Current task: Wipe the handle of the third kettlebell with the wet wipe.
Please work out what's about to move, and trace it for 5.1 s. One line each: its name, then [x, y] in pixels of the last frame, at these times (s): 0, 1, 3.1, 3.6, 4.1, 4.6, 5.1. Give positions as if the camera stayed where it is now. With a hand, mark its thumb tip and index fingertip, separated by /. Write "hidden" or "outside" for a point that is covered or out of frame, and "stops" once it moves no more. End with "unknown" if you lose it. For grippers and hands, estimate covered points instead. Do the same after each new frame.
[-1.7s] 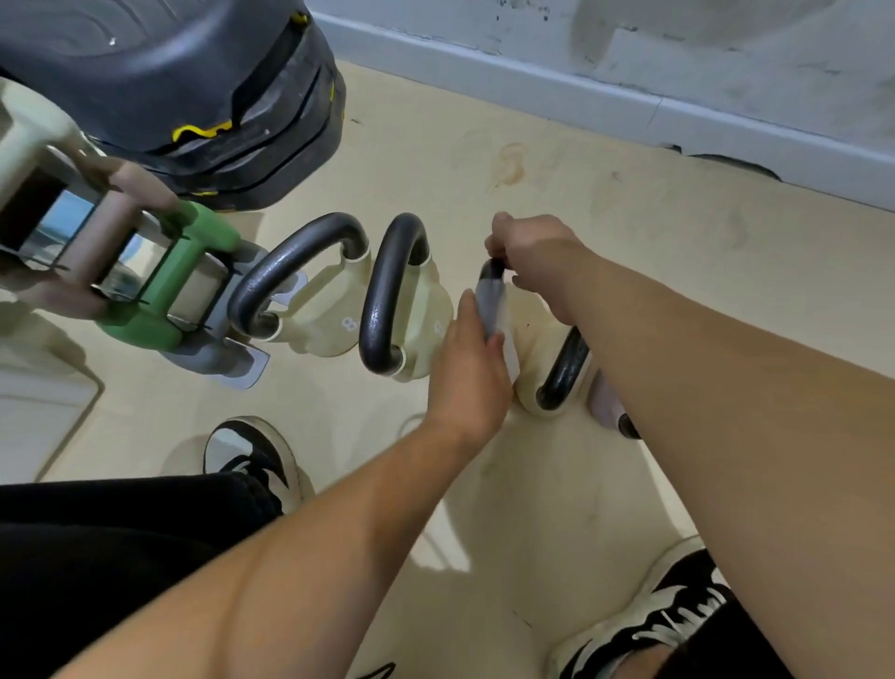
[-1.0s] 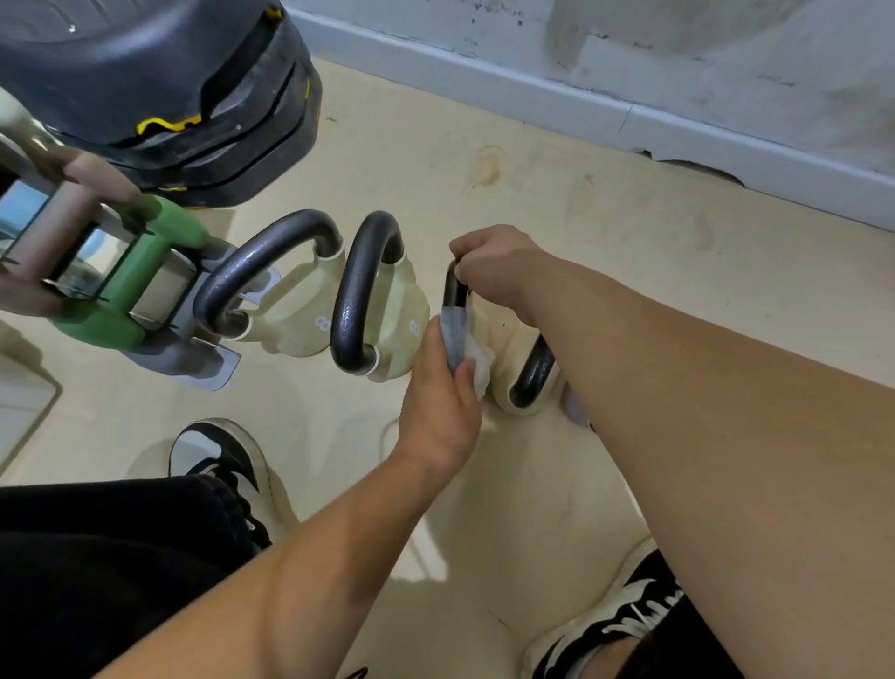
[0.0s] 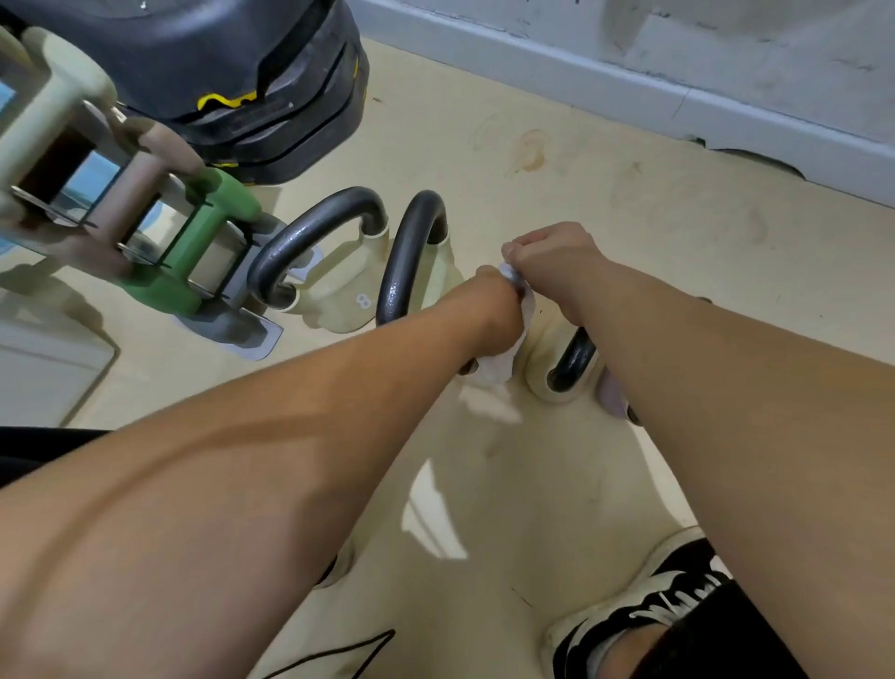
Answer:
white wet wipe: [515, 319] [489, 352] hidden [481, 299] [480, 284] [479, 270] [472, 271]
cream kettlebell with black handle: [501, 329] hidden [472, 329] [491, 313] [481, 326] [474, 357] [483, 326]
left hand: [507, 296]/[494, 291] [487, 354]/[489, 334] [467, 358]/[445, 358] [458, 376]/[452, 395] [493, 375]/[473, 382] [485, 375]/[469, 390] [501, 374]/[481, 382]

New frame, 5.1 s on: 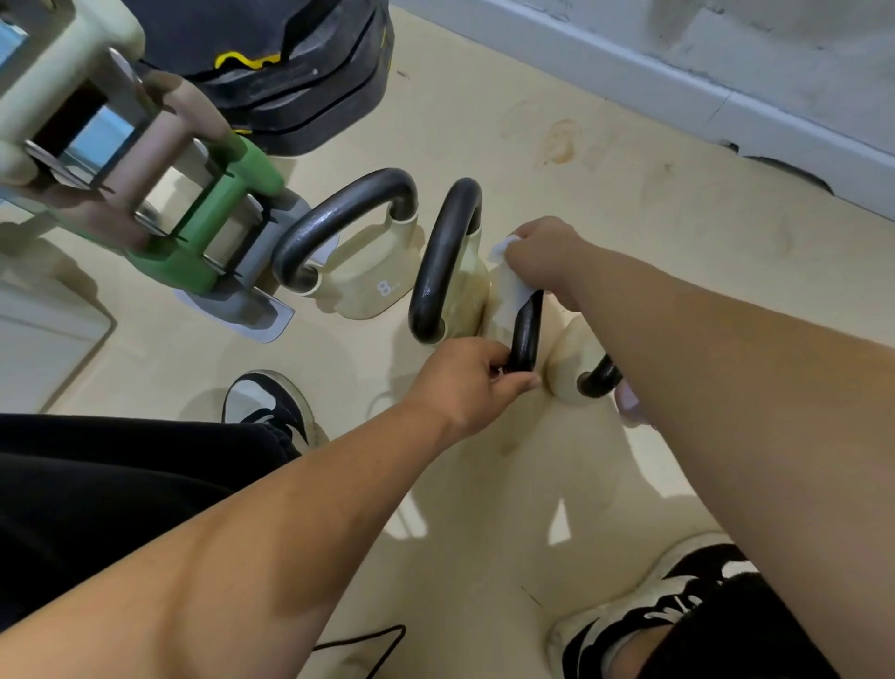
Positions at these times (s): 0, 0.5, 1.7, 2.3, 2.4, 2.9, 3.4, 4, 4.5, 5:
white wet wipe: [505, 266] [517, 315] [504, 338] [521, 370] [518, 371] [526, 335] [501, 341] [489, 361] [480, 377] [646, 328]
cream kettlebell with black handle: [517, 325] [522, 314] [527, 319] [528, 322] [528, 320] [530, 314] [533, 327] [543, 354] [553, 330] [553, 330]
cream kettlebell with black handle: [585, 361] [585, 361] [585, 361] [585, 361] [585, 361] [585, 361] [585, 361] [585, 361] [585, 361] [639, 346]
left hand: [535, 375]/[511, 382] [505, 408]/[485, 412] [523, 352]/[534, 375] [545, 408]/[521, 359] [543, 402]/[512, 356] [544, 343]/[532, 317] [501, 357]/[506, 332] [553, 291]/[560, 258] [481, 386]/[487, 404] [649, 336]/[632, 368]
right hand: [512, 253]/[510, 259] [502, 369]/[544, 301] [522, 292]/[541, 315] [526, 277]/[545, 309] [525, 276]/[543, 309] [532, 281]/[540, 309] [558, 272]/[567, 288] [607, 219]/[586, 247] [621, 239]/[608, 272] [691, 292]/[667, 288]

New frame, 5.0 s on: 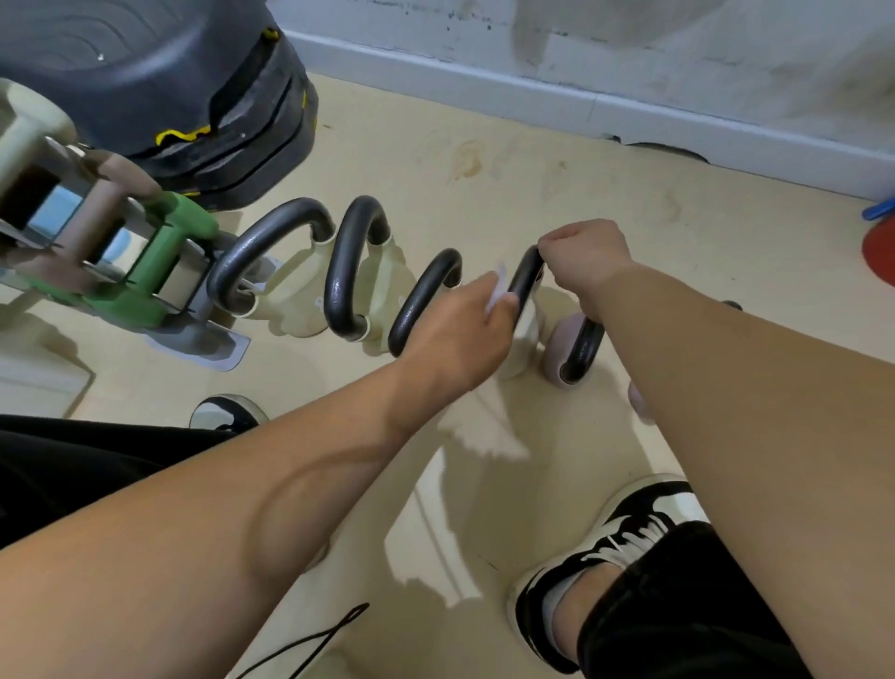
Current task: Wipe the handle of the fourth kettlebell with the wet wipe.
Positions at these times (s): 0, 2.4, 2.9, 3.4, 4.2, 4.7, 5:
white wet wipe: [499, 284] [525, 257] [516, 316] [519, 281] [499, 280] [552, 229] [513, 241]
cream kettlebell with black handle: [522, 308] [513, 329] [519, 295] [520, 298] [527, 319] [527, 319] [521, 339]
left hand: [501, 289]/[498, 320] [520, 291]/[514, 282] [520, 315]/[502, 306] [533, 299]/[527, 297] [486, 264]/[506, 243] [501, 236]/[513, 257] [512, 329]/[526, 327]
right hand: [552, 254]/[539, 256] [537, 258]/[529, 258] [538, 249]/[537, 242] [533, 249]/[531, 246] [515, 225]/[509, 251] [586, 221]/[575, 226] [504, 270]/[510, 261]

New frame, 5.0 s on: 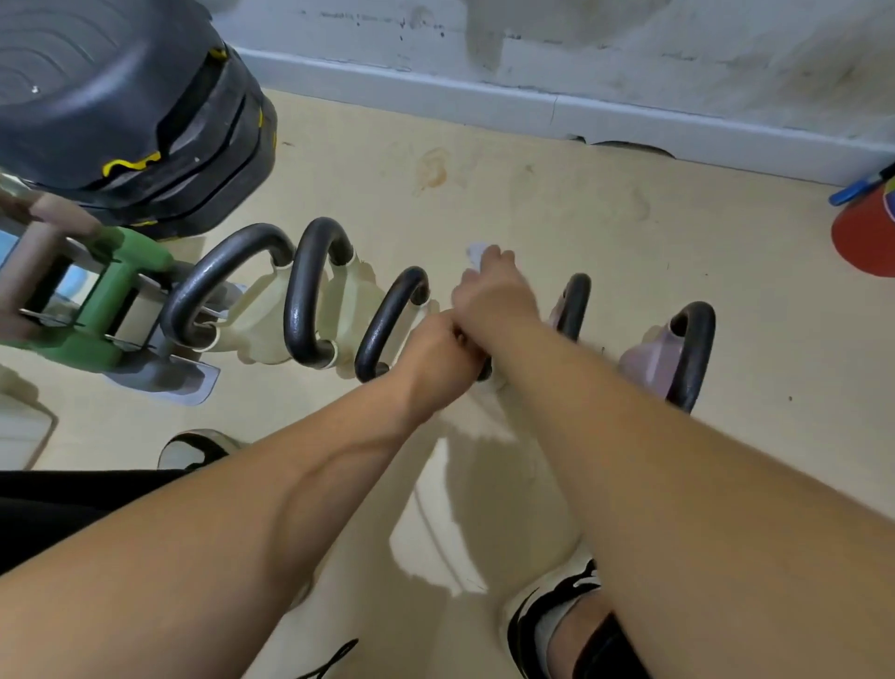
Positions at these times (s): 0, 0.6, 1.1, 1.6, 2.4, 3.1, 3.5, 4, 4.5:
white wet wipe: [477, 255] [466, 260] [454, 260] [472, 260] [477, 242] [469, 299] [465, 330] [474, 337] [484, 346]
cream kettlebell with black handle: [487, 361] [472, 313] [469, 323] [476, 351] [451, 345] stops
left hand: [482, 347]/[495, 344] [489, 334]/[497, 333] [487, 334]/[497, 329] [487, 336]/[482, 328] [443, 373]/[451, 353] [441, 376]/[448, 357] [450, 390]/[459, 371] [442, 378]/[452, 367] [437, 339]/[449, 350]
right hand: [469, 285]/[477, 274] [483, 253]/[475, 256] [470, 263]/[450, 271] [472, 291]/[464, 289] [468, 289]/[477, 260] [472, 267]/[469, 265] [488, 303]/[479, 319] unknown

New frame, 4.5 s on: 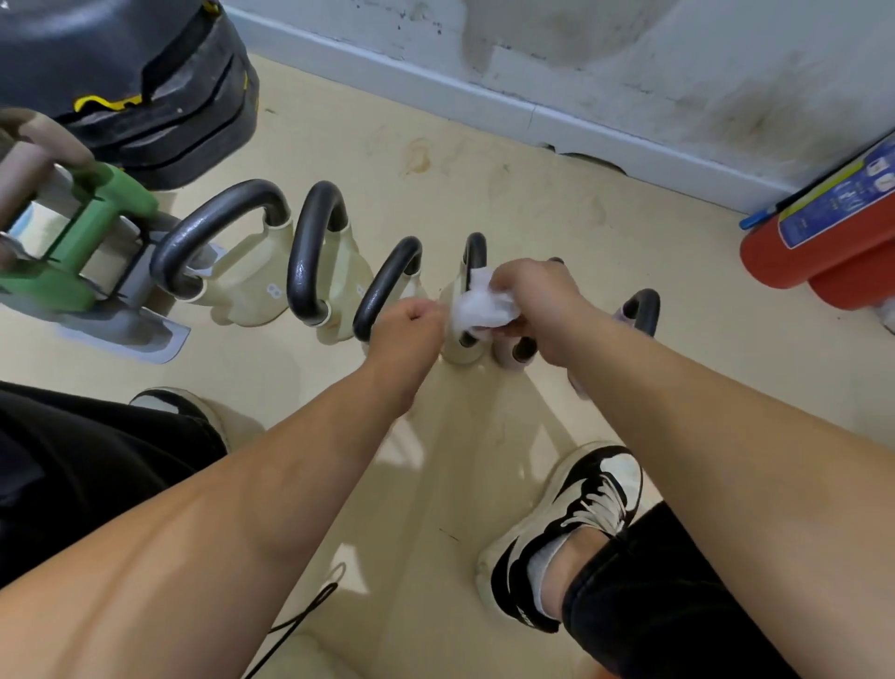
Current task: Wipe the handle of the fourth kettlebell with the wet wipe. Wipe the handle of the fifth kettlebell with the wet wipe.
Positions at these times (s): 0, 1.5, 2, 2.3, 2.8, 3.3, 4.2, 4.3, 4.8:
white wet wipe: [482, 305] [461, 290] [492, 291] [474, 303] [491, 293] [467, 230] [475, 267] [481, 280] [512, 348]
cream kettlebell with black handle: [468, 297] [478, 285] [472, 306] [477, 280] [472, 307] [480, 287] stops
left hand: [442, 297]/[448, 308] [458, 285]/[476, 303] [480, 251]/[478, 265] [482, 296]/[477, 302] [483, 260]/[473, 272] [486, 251]/[467, 238] [473, 347]/[482, 330] [470, 379]/[481, 385] [492, 288]/[496, 302]
right hand: [486, 289]/[478, 303] [496, 231]/[498, 250] [485, 224]/[491, 235] [488, 244]/[497, 239] [475, 236]/[481, 247] [509, 245]/[501, 252] [514, 238]/[516, 240] [528, 253]/[532, 252] [540, 310]/[533, 325]

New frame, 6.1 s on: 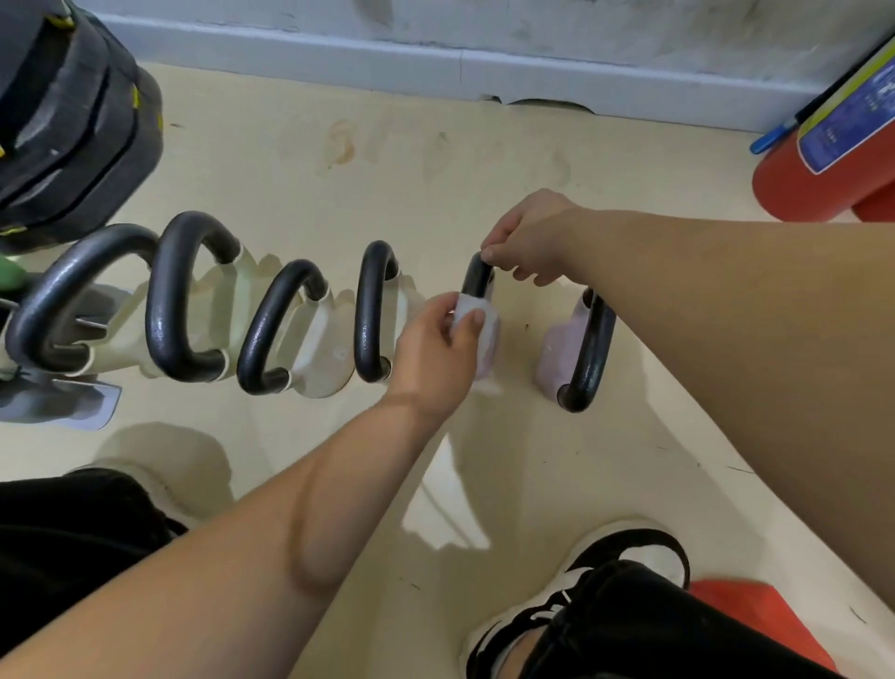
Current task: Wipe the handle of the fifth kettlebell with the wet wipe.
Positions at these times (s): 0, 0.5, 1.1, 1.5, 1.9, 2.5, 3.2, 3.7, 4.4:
white wet wipe: [475, 316] [481, 290] [491, 279] [481, 312] [473, 328] [479, 296] [478, 311] [473, 289] [477, 290]
purple kettlebell with black handle: [478, 311] [481, 301] [485, 302] [477, 305] [475, 310] [479, 304] [470, 374] [470, 364] [451, 315]
left hand: [474, 310]/[477, 313] [455, 301]/[463, 302] [475, 297]/[463, 292] [470, 315]/[458, 302] [462, 349]/[460, 298] [481, 321]/[469, 306] [469, 299]/[443, 240] [470, 331]/[452, 333] [461, 346]/[464, 357]
right hand: [486, 253]/[486, 259] [512, 275]/[506, 283] [488, 249]/[489, 266] [478, 250]/[485, 270] [473, 252]/[485, 277] [475, 254]/[487, 278] [439, 282]/[453, 301] [493, 279]/[487, 279] [474, 267]/[461, 273]

